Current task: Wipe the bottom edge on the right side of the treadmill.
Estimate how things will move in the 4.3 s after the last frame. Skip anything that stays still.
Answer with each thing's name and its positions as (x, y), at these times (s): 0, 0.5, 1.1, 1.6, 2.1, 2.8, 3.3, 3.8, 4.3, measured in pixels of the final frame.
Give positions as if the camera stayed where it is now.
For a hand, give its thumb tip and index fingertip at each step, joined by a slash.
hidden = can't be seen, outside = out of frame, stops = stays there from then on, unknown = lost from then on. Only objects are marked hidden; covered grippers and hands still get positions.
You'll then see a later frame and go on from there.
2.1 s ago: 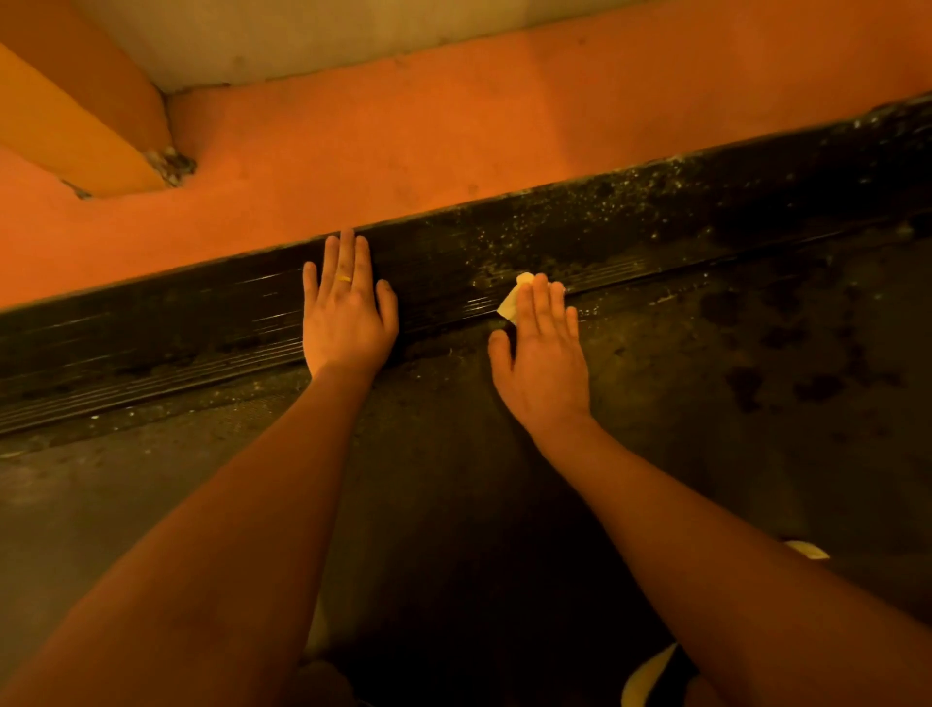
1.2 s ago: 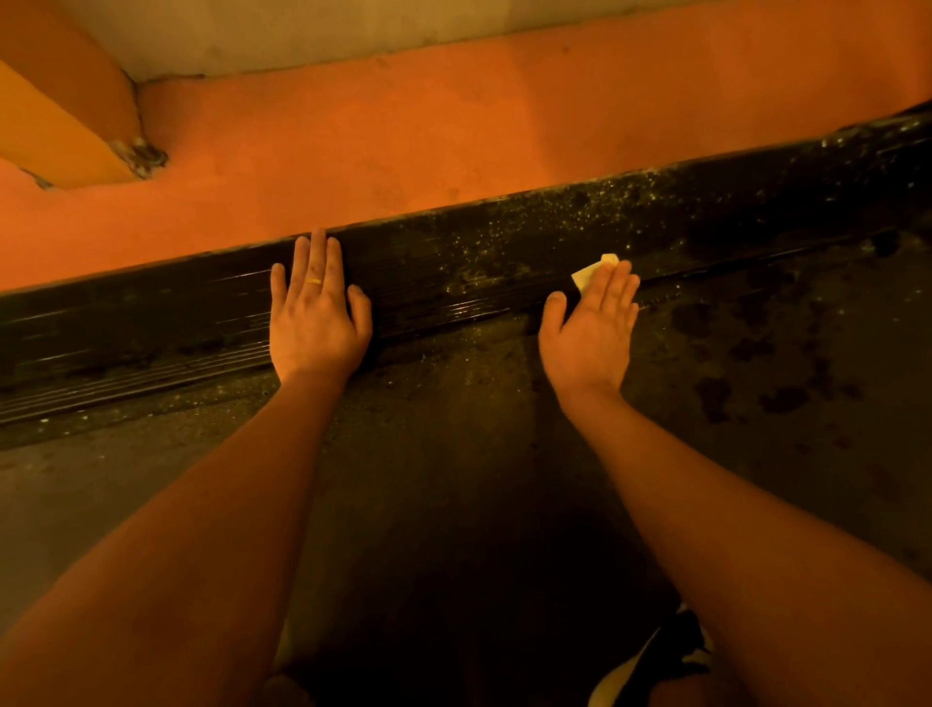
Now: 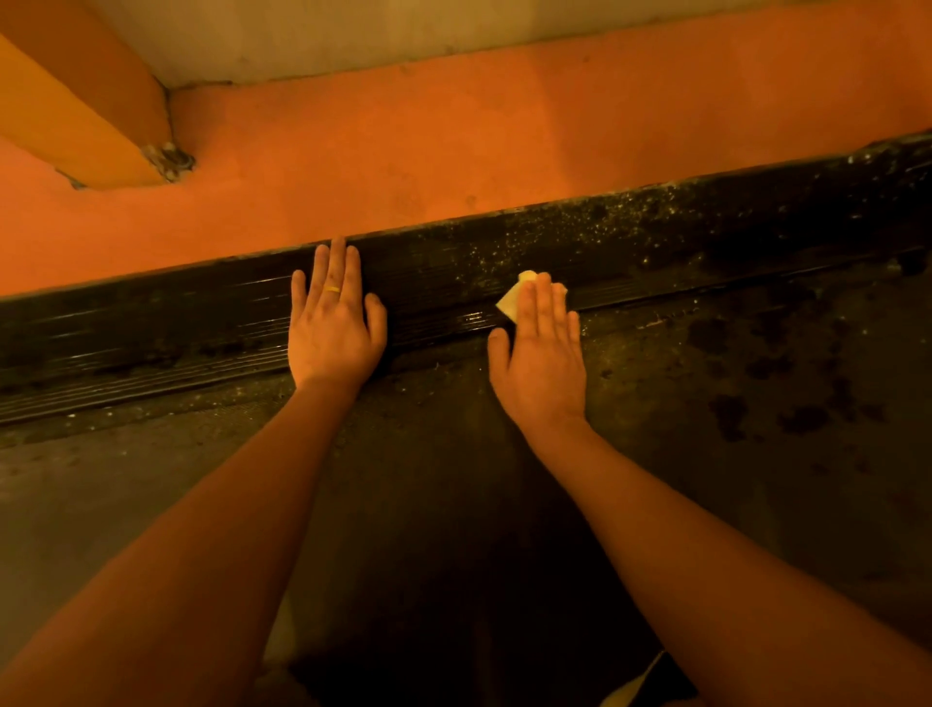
small folded pale yellow wipe: (518, 296) (590, 282) (555, 291) (460, 299) (472, 295) (435, 306) (485, 278) (584, 253) (421, 290)
right hand: (501, 329)/(535, 282) (568, 306)/(611, 271) (524, 319)/(574, 279) (445, 335)/(469, 282) (457, 325)/(485, 274) (421, 340)/(444, 284) (464, 306)/(499, 258) (560, 272)/(604, 238) (411, 322)/(429, 268)

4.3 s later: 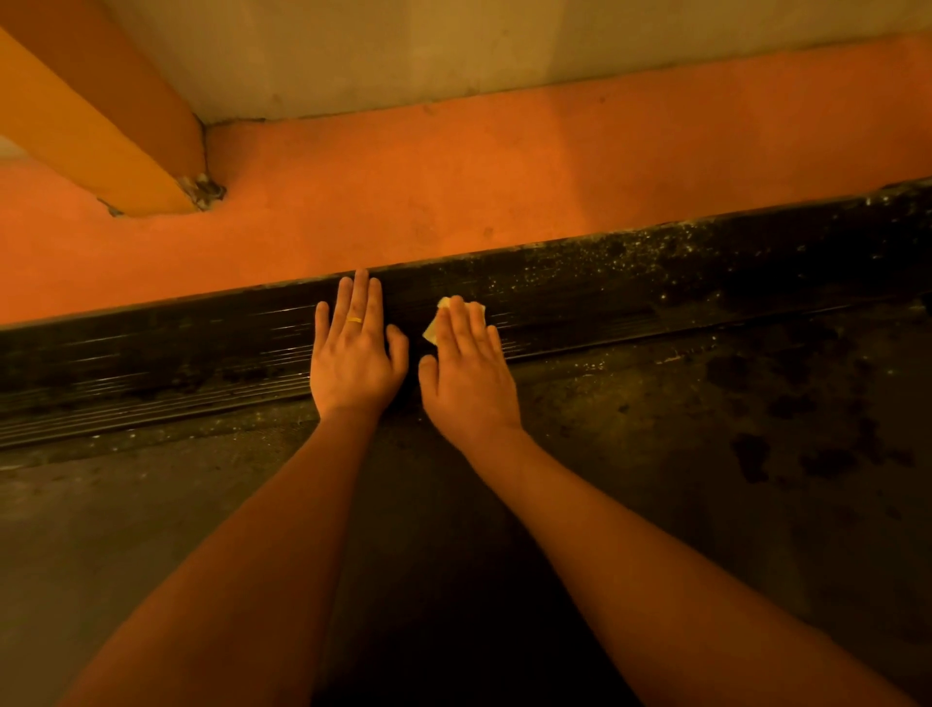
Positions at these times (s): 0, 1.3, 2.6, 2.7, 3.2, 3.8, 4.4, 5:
small folded pale yellow wipe: (441, 322) (475, 311) (543, 301) (493, 306) (528, 260) (567, 254) (610, 321) (607, 327)
left hand: (389, 326)/(367, 280) (390, 325)/(367, 280) (389, 326)/(367, 281) (389, 326)/(367, 281) (389, 324)/(367, 280) (390, 324)/(368, 282) (520, 306)/(504, 263) (549, 305)/(525, 260)
right hand: (430, 353)/(449, 300) (456, 342)/(487, 294) (523, 325)/(560, 285) (479, 335)/(505, 288) (523, 284)/(539, 240) (552, 278)/(582, 236) (616, 360)/(604, 300) (620, 374)/(601, 312)

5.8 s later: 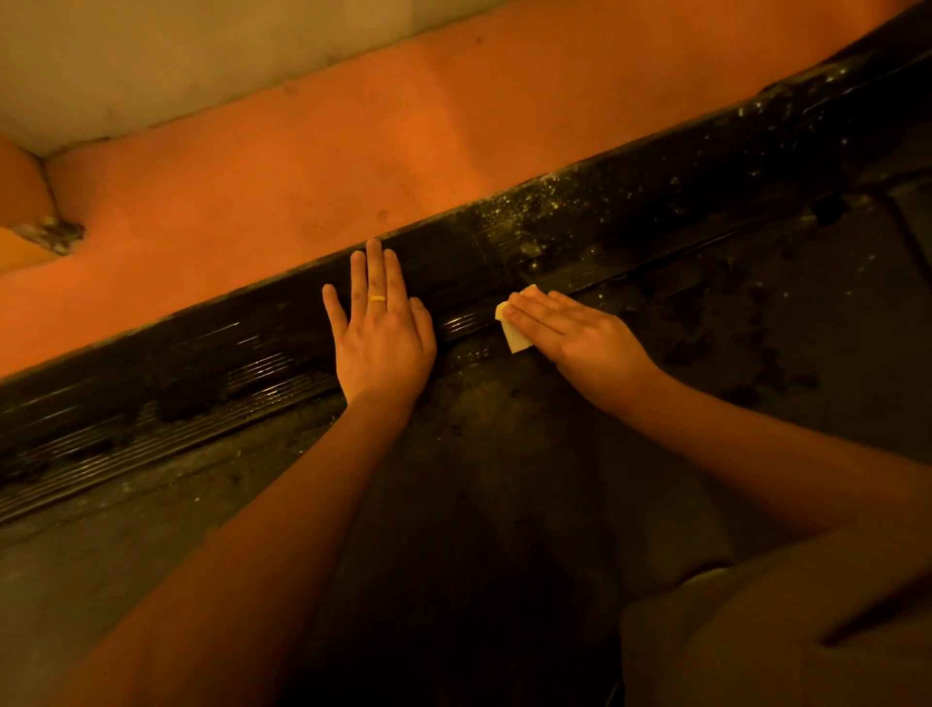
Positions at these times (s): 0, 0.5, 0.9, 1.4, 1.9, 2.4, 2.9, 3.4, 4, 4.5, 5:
small folded pale yellow wipe: (515, 321) (571, 297) (581, 287) (577, 288) (556, 277) (613, 247) (668, 221) (475, 300) (528, 262) (568, 239) (631, 206)
right hand: (554, 341)/(514, 305) (623, 323)/(574, 277) (626, 322)/(581, 270) (594, 329)/(578, 273) (543, 327)/(561, 263) (595, 287)/(616, 231) (651, 258)/(679, 206) (468, 354)/(470, 283) (525, 304)/(528, 245) (554, 281)/(569, 224) (606, 242)/(638, 189)

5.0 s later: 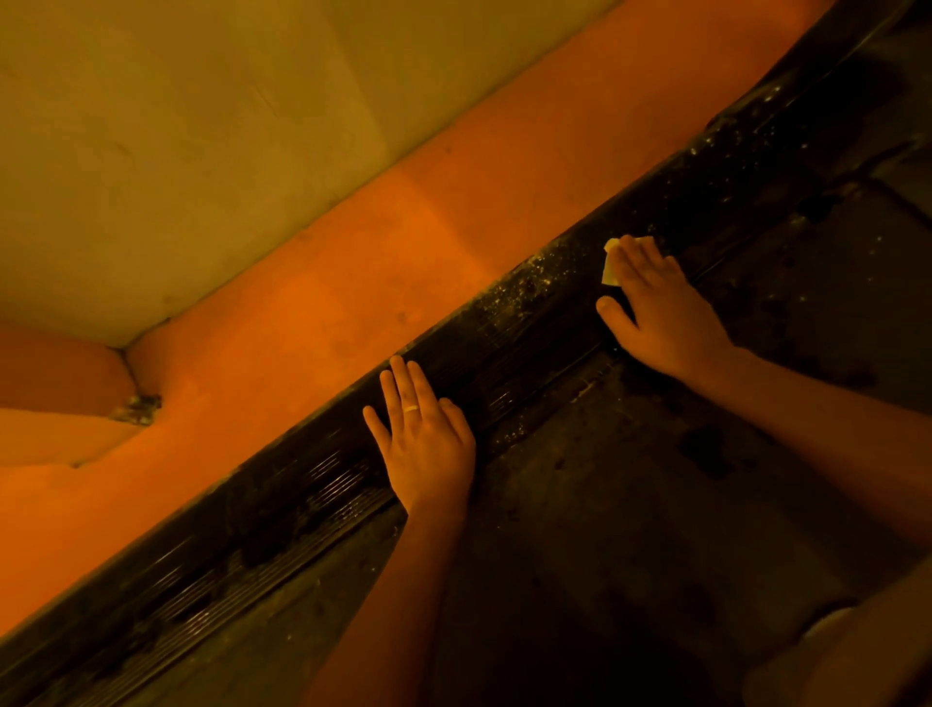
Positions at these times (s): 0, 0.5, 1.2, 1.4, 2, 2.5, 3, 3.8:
small folded pale yellow wipe: (617, 262) (482, 378) (547, 308) (583, 282) (577, 286) (480, 355) (512, 313) (591, 257)
right hand: (604, 300)/(619, 246) (488, 425)/(472, 364) (550, 340)/(545, 289) (573, 316)/(581, 266) (564, 325)/(578, 272) (489, 387)/(469, 339) (509, 356)/(502, 299) (585, 290)/(595, 242)

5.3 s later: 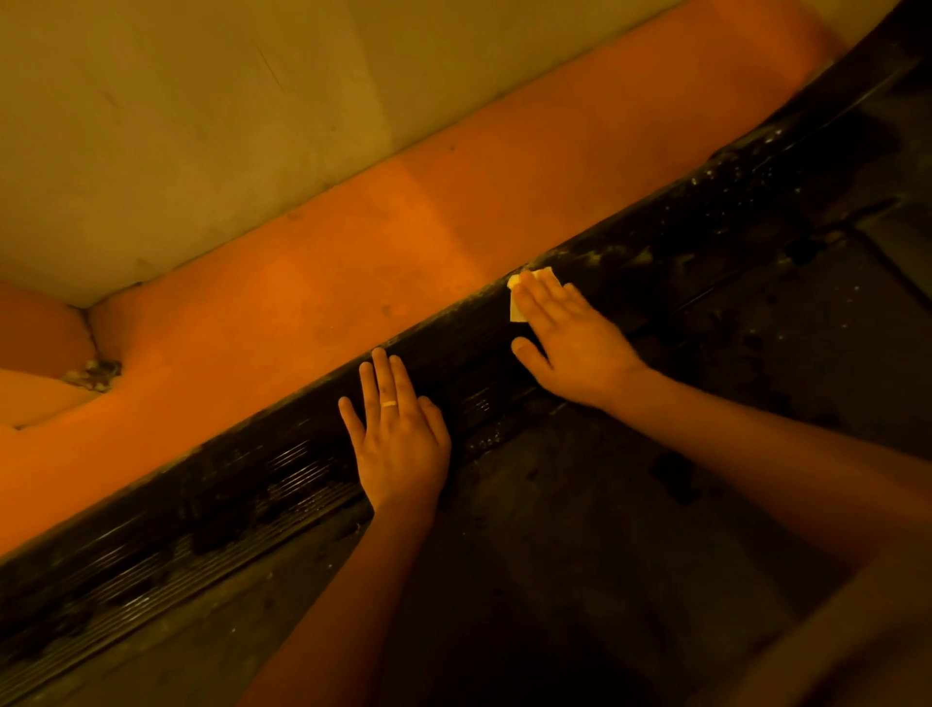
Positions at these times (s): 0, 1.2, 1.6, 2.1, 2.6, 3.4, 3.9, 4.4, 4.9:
small folded pale yellow wipe: (526, 294) (574, 296) (574, 311) (578, 311) (563, 301) (599, 330) (673, 298) (754, 255) (656, 315)
left hand: (420, 398)/(386, 361) (460, 379)/(427, 335) (462, 380)/(431, 334) (455, 379)/(428, 334) (458, 377)/(428, 335) (468, 363)/(431, 329) (535, 334)/(498, 297) stops
right hand: (519, 341)/(522, 286) (567, 357)/(571, 285) (566, 357)/(572, 304) (562, 359)/(568, 310) (568, 356)/(556, 297) (613, 375)/(585, 326) (718, 324)/(671, 294) (815, 288)/(758, 239) (654, 365)/(646, 309)

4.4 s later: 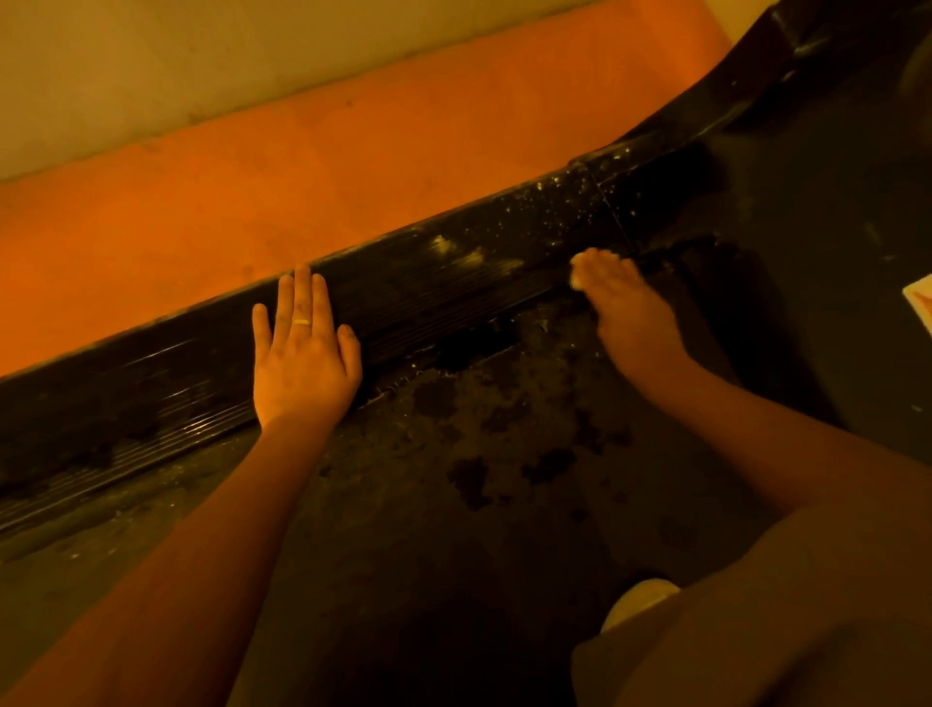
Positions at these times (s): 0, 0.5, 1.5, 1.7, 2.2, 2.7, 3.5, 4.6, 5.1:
small folded pale yellow wipe: (582, 271) (472, 319) (595, 247) (592, 251) (403, 325) (459, 287) (395, 306) (545, 249) (412, 265)
right hand: (630, 311)/(587, 255) (461, 371)/(466, 312) (561, 272)/(601, 231) (553, 275)/(595, 237) (396, 372)/(398, 312) (441, 332)/(458, 274) (382, 359)/(388, 296) (513, 279)/(547, 234) (404, 308)/(408, 255)

